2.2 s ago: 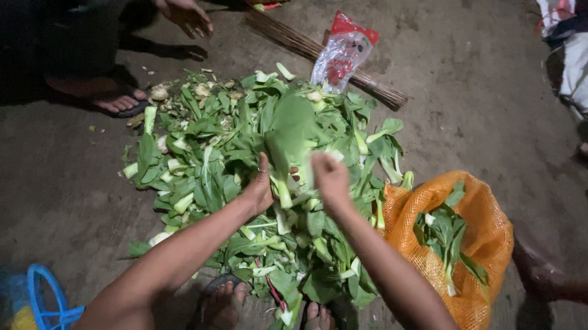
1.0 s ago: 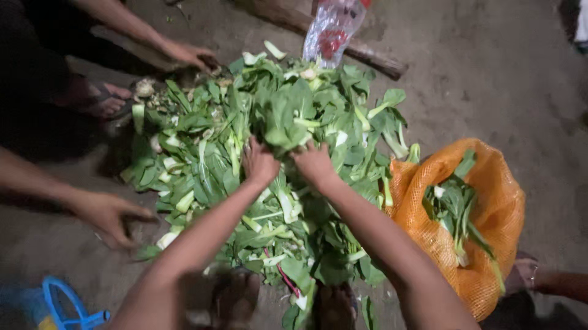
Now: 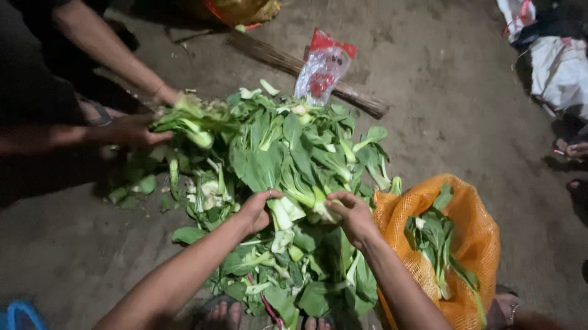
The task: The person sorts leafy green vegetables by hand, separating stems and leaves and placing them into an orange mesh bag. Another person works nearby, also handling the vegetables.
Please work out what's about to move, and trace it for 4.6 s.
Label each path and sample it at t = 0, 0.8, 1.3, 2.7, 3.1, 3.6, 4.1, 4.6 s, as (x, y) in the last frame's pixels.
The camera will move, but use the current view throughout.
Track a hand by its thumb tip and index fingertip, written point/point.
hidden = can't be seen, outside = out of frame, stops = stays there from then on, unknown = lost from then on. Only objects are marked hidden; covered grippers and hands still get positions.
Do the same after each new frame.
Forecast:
large bunch of bok choy: (268, 179) (270, 175) (272, 167) (262, 170) (250, 174) (261, 186) (265, 197) (283, 179)
left hand: (282, 193)/(290, 192) (277, 190)/(283, 193) (275, 174)/(286, 179) (265, 170)/(273, 170) (255, 176)/(264, 178) (264, 187)/(271, 190) (271, 196)/(278, 199) (282, 194)/(291, 199)
right hand: (332, 201)/(333, 196) (292, 226)/(292, 208) (340, 172)/(342, 162) (343, 230)/(347, 212) (371, 215)/(381, 200) (315, 231)/(315, 218) (319, 229)/(313, 217) (301, 226)/(315, 208)

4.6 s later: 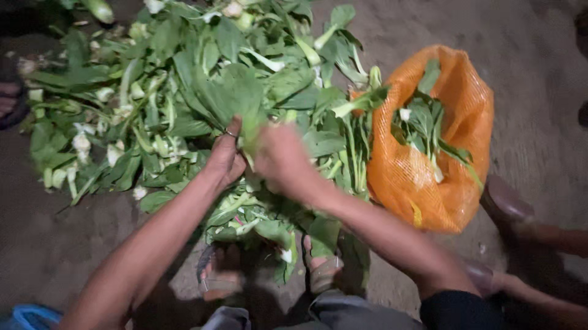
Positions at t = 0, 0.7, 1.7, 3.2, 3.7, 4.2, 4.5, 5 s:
large bunch of bok choy: (230, 103) (232, 136) (242, 112) (221, 92) (130, 99) (169, 94) (157, 92) (181, 93)
left hand: (240, 121)/(255, 123) (238, 136)/(254, 142) (255, 133)/(263, 136) (233, 108)/(244, 111) (141, 108)/(163, 102) (175, 109)/(187, 104) (170, 107)/(181, 103) (197, 106)/(210, 103)
right hand: (263, 153)/(271, 129) (357, 177)/(365, 161) (255, 172)/(247, 142) (258, 120)/(257, 112) (244, 135)/(220, 118) (232, 119)/(225, 107) (274, 117)/(258, 96) (355, 154)/(357, 140)

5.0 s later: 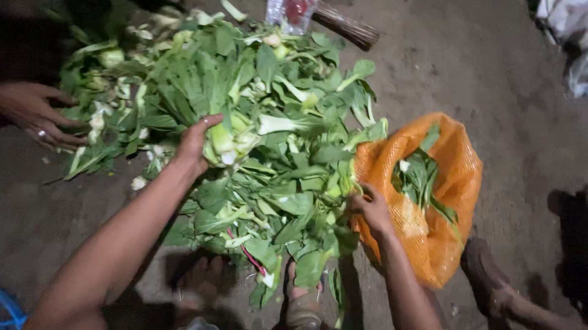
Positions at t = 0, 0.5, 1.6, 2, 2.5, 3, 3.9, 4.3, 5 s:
large bunch of bok choy: (207, 101) (216, 113) (229, 119) (229, 122) (238, 119) (260, 136) (430, 189) (455, 157) (416, 188)
left hand: (218, 116)/(230, 116) (218, 125)/(234, 126) (233, 136)/(251, 143) (233, 138)/(248, 144) (249, 137)/(259, 137) (286, 152)/(286, 161) (283, 210)/(290, 210) (291, 238)/(291, 243) (288, 133)/(293, 121)
right hand: (351, 194)/(356, 181) (326, 204)/(339, 172) (364, 172)/(371, 163) (360, 168)/(348, 171) (383, 165)/(391, 157) (283, 184)/(280, 157) (415, 216)/(409, 205) (443, 190)/(463, 176) (343, 156)/(353, 147)

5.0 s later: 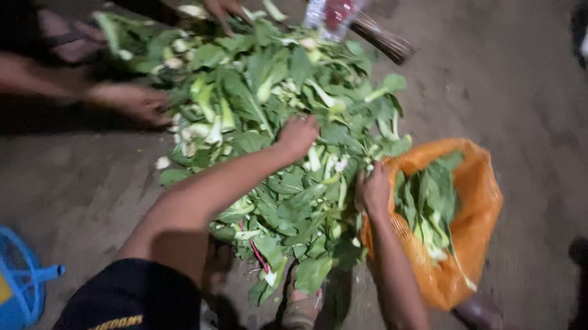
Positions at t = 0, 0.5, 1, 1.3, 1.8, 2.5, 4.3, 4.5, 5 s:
small handful of bok choy leaves: hidden (292, 84) (282, 179) (268, 167) (277, 158) (257, 163) outside (436, 207) (436, 207)
left hand: (311, 137)/(318, 126) (281, 106)/(288, 97) (300, 184)/(306, 180) (285, 170)/(292, 169) (292, 172)/(300, 164) (275, 165)/(275, 174) unknown
right hand: (363, 168)/(373, 160) (412, 178)/(419, 177) (314, 213)/(312, 205) (371, 183)/(376, 180) (374, 155)/(377, 157) (357, 141)/(364, 128) (466, 175)/(471, 155) (525, 257)/(543, 243) (407, 234)/(420, 219)

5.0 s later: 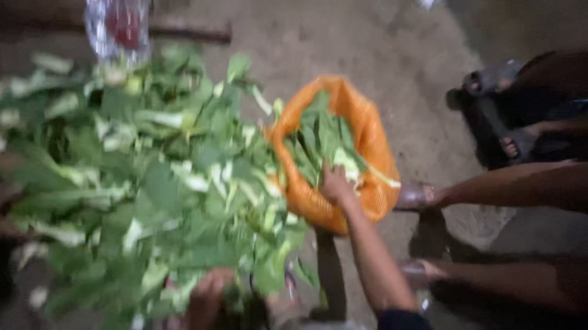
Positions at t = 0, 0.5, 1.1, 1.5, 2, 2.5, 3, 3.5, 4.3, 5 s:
small bunch of bok choy stalks: hidden hidden hidden hidden hidden hidden hidden hidden (211, 200) (151, 209)
left hand: (222, 280)/(232, 274) (170, 233)/(156, 222) (127, 243)/(47, 246) (136, 200)/(111, 189) (114, 220)/(95, 208) (190, 255)/(171, 231) (161, 281)/(169, 262) (159, 281)/(164, 271) (226, 253)/(211, 248) (180, 236)/(185, 228)
right hand: (324, 181)/(327, 162) (275, 186)/(259, 153) (195, 227)/(165, 190) (193, 170)/(183, 148) (236, 129)/(249, 108) (222, 216)/(215, 195) (220, 225)/(198, 218) (257, 176)/(258, 165) (239, 195)/(238, 189) (230, 244)/(222, 242)

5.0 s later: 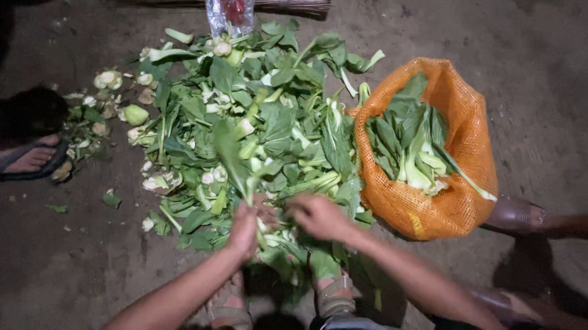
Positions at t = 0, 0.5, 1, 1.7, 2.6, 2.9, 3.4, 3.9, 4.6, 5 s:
small bunch of bok choy stalks: (237, 170) (222, 170) (229, 184) (240, 166) (256, 174) (204, 153) (217, 165) (235, 175) (246, 199) (246, 202)
left hand: (257, 199)/(262, 192) (251, 182)/(252, 175) (243, 190)/(250, 190) (260, 179)/(267, 171) (262, 215)/(265, 198) (228, 167)/(228, 161) (243, 181)/(247, 182) (258, 191)/(262, 186) (259, 208)/(262, 198) (252, 206)/(254, 203)
right hand: (300, 216)/(293, 212) (339, 136)/(345, 121) (299, 140)/(308, 126) (308, 140)/(313, 125) (288, 218)/(279, 212) (295, 161)/(300, 141) (300, 195)/(288, 187) (303, 155)/(298, 144) (272, 226)/(266, 193) (319, 168)/(329, 150)

